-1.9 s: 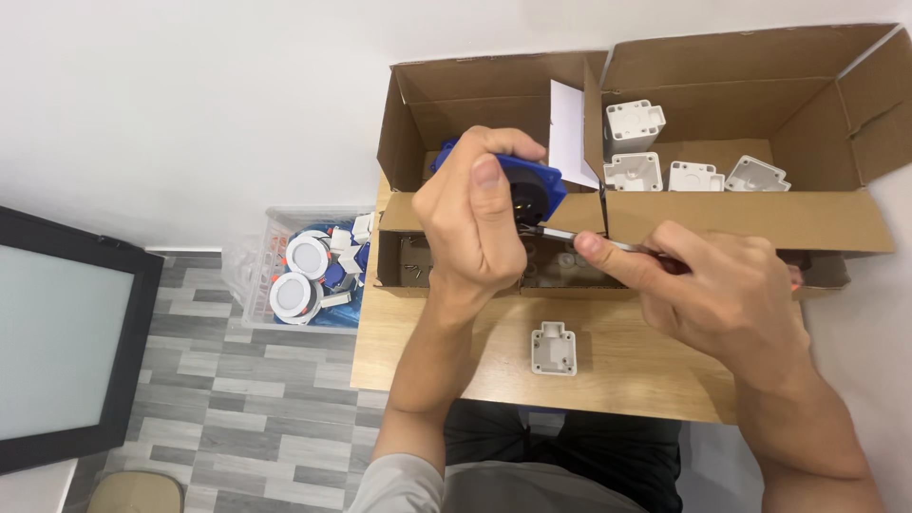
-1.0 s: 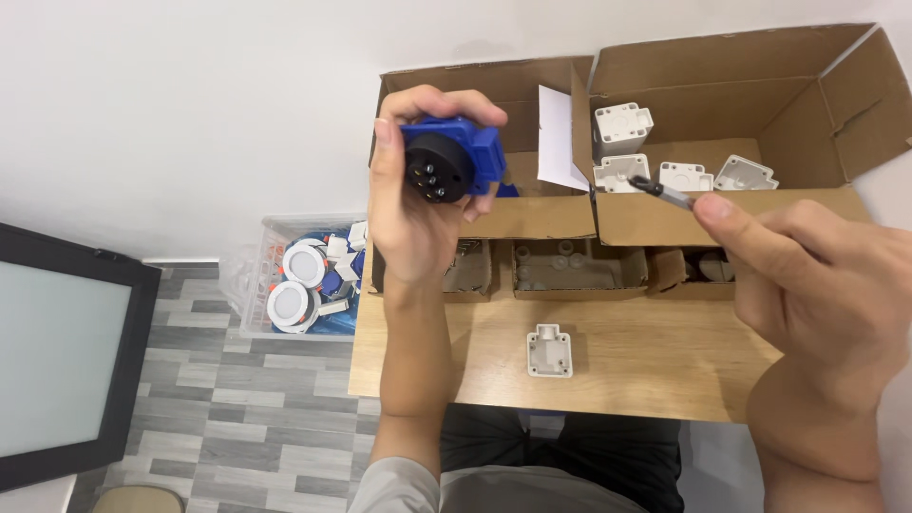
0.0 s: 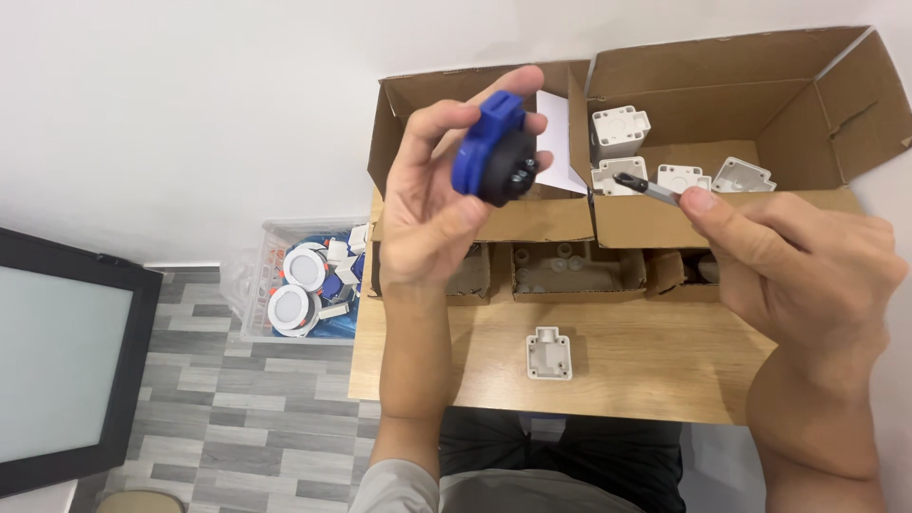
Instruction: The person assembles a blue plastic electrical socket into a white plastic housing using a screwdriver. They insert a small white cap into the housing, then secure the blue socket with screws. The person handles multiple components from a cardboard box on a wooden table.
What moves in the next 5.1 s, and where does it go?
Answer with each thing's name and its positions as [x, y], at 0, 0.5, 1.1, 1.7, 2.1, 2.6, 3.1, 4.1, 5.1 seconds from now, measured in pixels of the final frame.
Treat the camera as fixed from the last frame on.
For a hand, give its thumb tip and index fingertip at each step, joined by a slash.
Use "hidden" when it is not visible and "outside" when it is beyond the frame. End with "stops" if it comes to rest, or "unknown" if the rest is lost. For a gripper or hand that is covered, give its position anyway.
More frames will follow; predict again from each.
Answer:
blue lidded electrical socket: [494, 151] [504, 184] [564, 189] [619, 189] [613, 189] [619, 205] stops
orange-handled screwdriver: [730, 224] [723, 222] [695, 234] [687, 238] [675, 244] [764, 224] [761, 176] [749, 214] [743, 227]
left hand: [483, 205]/[475, 124] [575, 233]/[528, 112] [563, 229]/[566, 142] [601, 180]/[646, 135] [599, 172]/[634, 137] [593, 174]/[644, 159] [593, 169]/[655, 153] [587, 164]/[652, 146] [597, 168]/[652, 151]
right hand: [724, 192]/[696, 198] [710, 189]/[694, 191] [656, 227]/[671, 171] [620, 232]/[649, 157] [603, 227]/[633, 170] [720, 233]/[663, 183] [744, 164]/[647, 184] [687, 259]/[654, 188] [624, 259]/[655, 190]

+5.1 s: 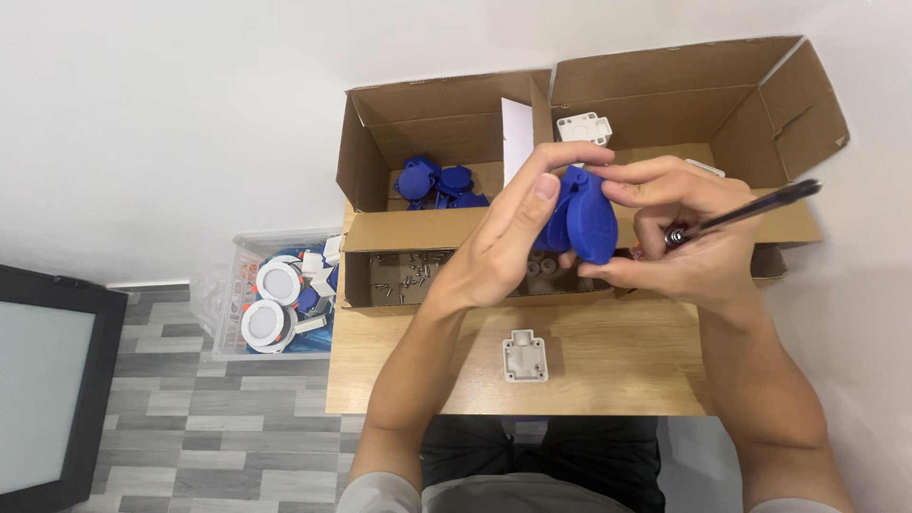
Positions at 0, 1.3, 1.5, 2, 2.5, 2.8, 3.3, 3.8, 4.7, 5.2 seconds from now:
blue lidded electrical socket: [581, 215] [585, 207] [585, 210] [588, 211] [586, 200] [582, 202] [580, 196] [582, 204] [576, 191] [581, 188]
orange-handled screwdriver: [695, 231] [705, 234] [704, 240] [708, 249] [698, 240] [696, 248] [695, 234] [694, 248] [685, 243] [689, 235]
left hand: [554, 180]/[607, 162] [570, 219]/[587, 164] [564, 225]/[584, 158] [580, 250]/[573, 175] [581, 243]/[562, 153] [575, 224]/[577, 159] [572, 230]/[582, 172] [575, 226]/[577, 160] [565, 209]/[569, 152] [575, 215]/[582, 174]
right hand: [589, 265]/[613, 198] [623, 212]/[620, 164] [627, 214]/[627, 174] [624, 232]/[648, 179] [628, 215]/[646, 170] [623, 219]/[638, 197] [635, 206]/[627, 153] [623, 205]/[625, 185] [615, 218]/[626, 183] [630, 211]/[622, 152]

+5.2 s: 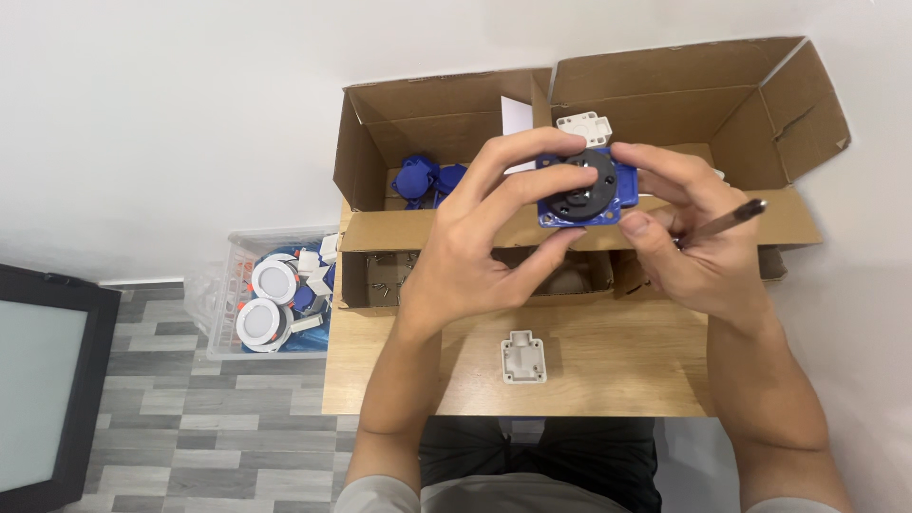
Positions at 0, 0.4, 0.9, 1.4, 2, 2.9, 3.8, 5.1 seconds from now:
blue lidded electrical socket: [586, 190] [591, 205] [582, 209] [486, 147] [419, 142] [431, 176] stops
orange-handled screwdriver: [693, 237] [705, 242] [696, 250] [650, 268] [542, 351] [548, 340] [680, 297] [689, 317]
white plastic housing: [523, 359] [523, 359] [523, 359] [523, 359] [523, 359] [524, 355] [650, 235] [640, 250]
left hand: [578, 217]/[587, 174] [574, 226]/[593, 156] [585, 222]/[593, 155] [501, 173]/[485, 97] [424, 161]/[425, 107] [444, 169]/[438, 130] [603, 273]/[622, 169] [550, 279]/[622, 189]
right hand: [633, 213]/[625, 152] [640, 207]/[648, 175] [628, 213]/[629, 198] [572, 259]/[566, 223] [521, 392]/[500, 345] [546, 377]/[510, 341] [598, 281]/[634, 214] [599, 294]/[639, 226]

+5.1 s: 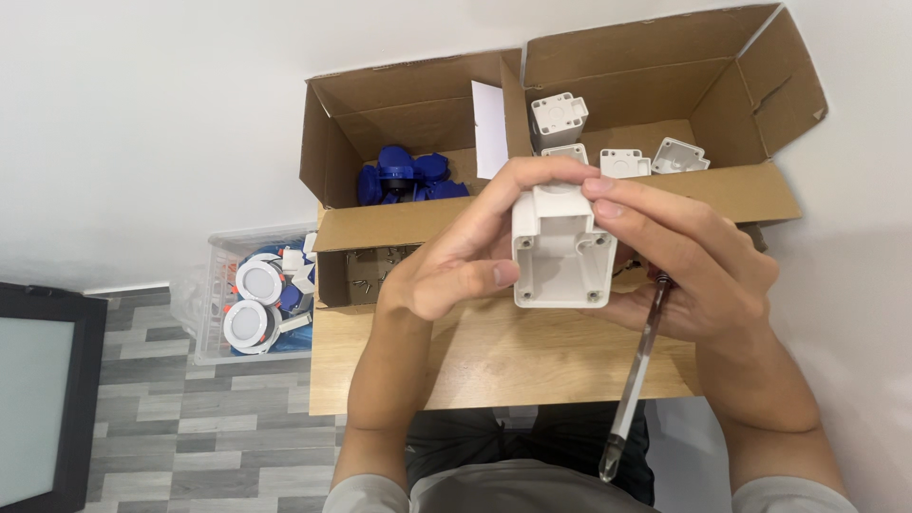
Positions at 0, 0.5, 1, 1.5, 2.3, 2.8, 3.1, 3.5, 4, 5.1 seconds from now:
orange-handled screwdriver: [657, 304] [649, 289] [661, 251] [651, 253] [630, 255] [631, 253] [628, 255] [632, 254] [631, 254] [649, 240]
white plastic housing: [563, 248] [542, 231] [533, 201] [539, 210] [526, 208] [525, 207] [526, 209] [527, 210] [526, 210] [539, 220]
left hand: [513, 272]/[584, 172] [559, 282]/[568, 155] [554, 241]/[518, 150] [570, 238]/[520, 168] [557, 239]/[502, 172] [552, 247]/[502, 173] [552, 247]/[503, 174] [547, 251]/[505, 174] [550, 251]/[505, 175] [568, 244]/[539, 188]
right hand: [566, 283]/[603, 210] [580, 239]/[581, 202] [579, 250]/[565, 178] [568, 261]/[562, 191] [548, 269]/[542, 205] [549, 265]/[545, 205] [546, 270]/[545, 207] [548, 274]/[547, 209] [548, 273]/[547, 209] [578, 256]/[577, 176]

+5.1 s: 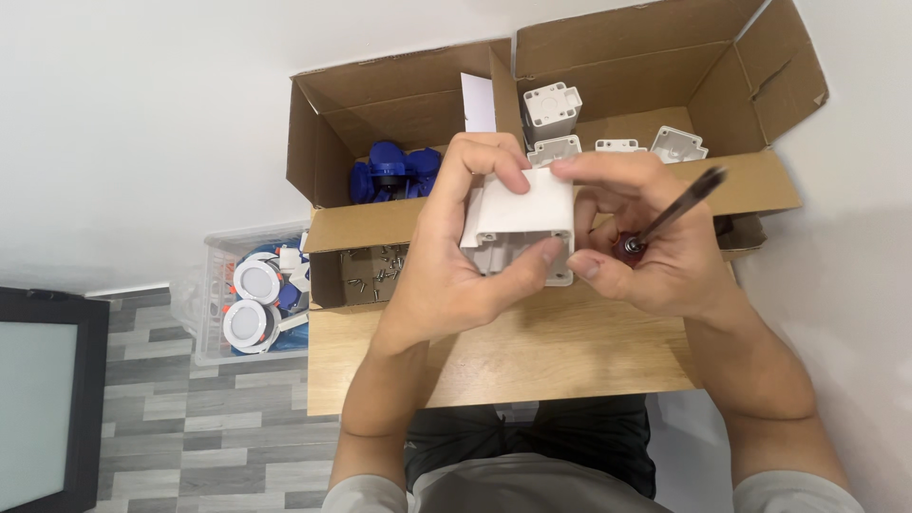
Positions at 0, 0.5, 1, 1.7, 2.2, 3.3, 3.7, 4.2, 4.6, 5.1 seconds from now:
orange-handled screwdriver: [641, 238] [647, 250] [648, 252] [645, 250] [642, 250] [639, 253] [641, 252] [641, 254] [643, 257] [635, 255]
left hand: [556, 245]/[524, 188] [550, 256]/[520, 209] [549, 259]/[528, 213] [538, 257]/[528, 214] [540, 258]/[527, 216] [537, 257]/[523, 217] [534, 258]/[528, 218] [541, 259]/[527, 218] [541, 258]/[530, 217] [537, 255]/[521, 216]
right hand: [568, 255]/[566, 172] [554, 264]/[549, 201] [556, 270]/[551, 203] [555, 270]/[550, 205] [556, 272]/[548, 205] [551, 271]/[546, 205] [555, 276]/[549, 205] [552, 278]/[549, 205] [551, 278]/[550, 205] [552, 268]/[552, 204]

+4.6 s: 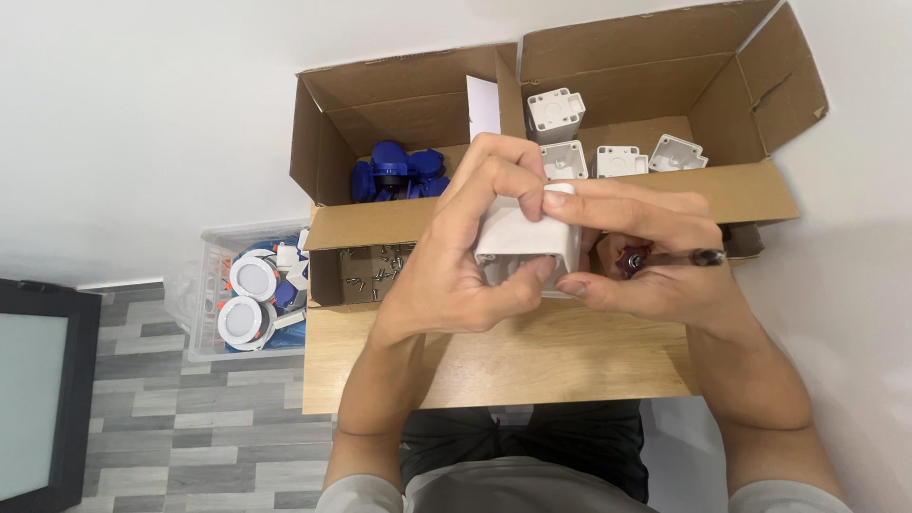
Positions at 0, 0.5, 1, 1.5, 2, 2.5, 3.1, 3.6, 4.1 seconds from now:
left hand: [547, 259]/[538, 218] [542, 257]/[529, 216] [538, 260]/[519, 220] [536, 254]/[522, 225] [539, 250]/[522, 219] [541, 255]/[519, 221] [533, 251]/[519, 218] [529, 248]/[516, 226] [533, 250]/[520, 228]

